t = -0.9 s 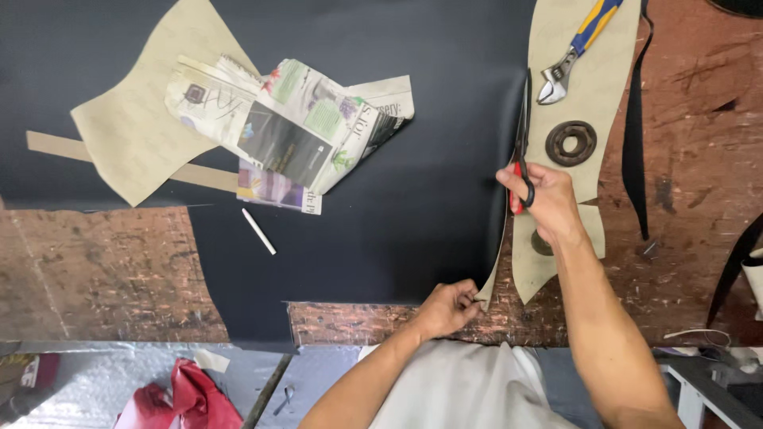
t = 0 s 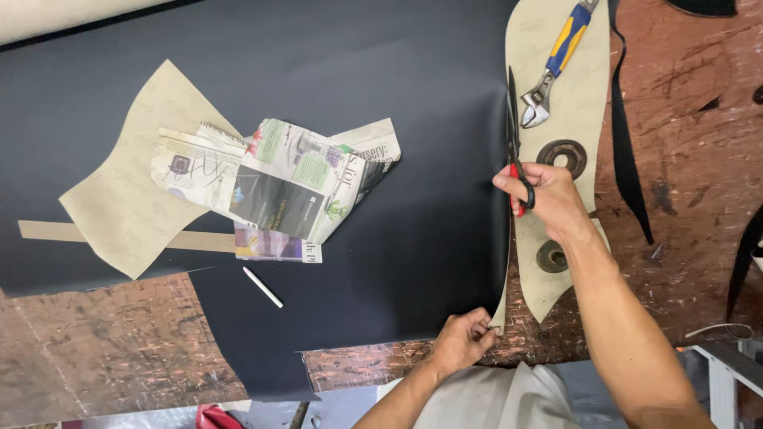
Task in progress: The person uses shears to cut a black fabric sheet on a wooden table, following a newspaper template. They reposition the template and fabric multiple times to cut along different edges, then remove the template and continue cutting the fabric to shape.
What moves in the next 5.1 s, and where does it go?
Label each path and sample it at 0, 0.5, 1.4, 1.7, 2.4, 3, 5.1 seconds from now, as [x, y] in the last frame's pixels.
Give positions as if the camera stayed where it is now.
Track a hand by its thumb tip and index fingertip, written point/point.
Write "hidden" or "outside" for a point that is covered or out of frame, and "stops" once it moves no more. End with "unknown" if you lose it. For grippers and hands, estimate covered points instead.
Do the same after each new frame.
red and black handled shears: [515, 155] [510, 138] [489, 101] [476, 93] [463, 57] [457, 37] hidden
black fabric sheet with beige backing: [381, 220] [370, 221] [345, 98] [341, 96] [340, 110] [343, 114] [438, 286]
left hand: [495, 331]/[488, 329] [468, 340]/[457, 343] [370, 312]/[365, 314] [354, 305]/[352, 304] [347, 315]/[345, 314] [347, 316]/[346, 316] [566, 273]/[540, 251]
right hand: [498, 180]/[500, 180] [491, 164]/[494, 166] [466, 122]/[468, 135] [454, 107]/[454, 123] [439, 69]/[435, 86] [438, 43]/[429, 64] unknown

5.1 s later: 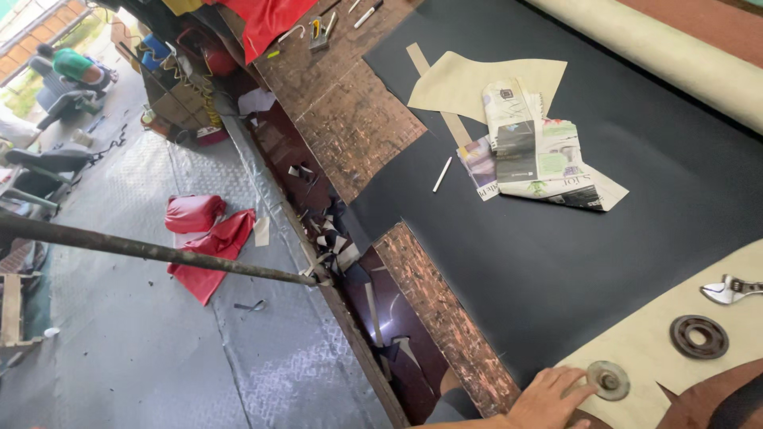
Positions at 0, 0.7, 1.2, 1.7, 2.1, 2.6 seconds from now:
blue and yellow adjustable wrench: [737, 290] [759, 306] outside outside stops
large dark metal ring weight: [699, 337] [712, 352] [713, 421] outside outside hidden
small grey metal disc weight: [608, 380] [608, 380] [608, 380] [608, 380] [658, 414] outside
left hand: [586, 426]/[588, 392] [604, 425]/[610, 377] [606, 420]/[612, 369] outside/[579, 387] [566, 409]/[579, 386] [574, 385]/[588, 376]

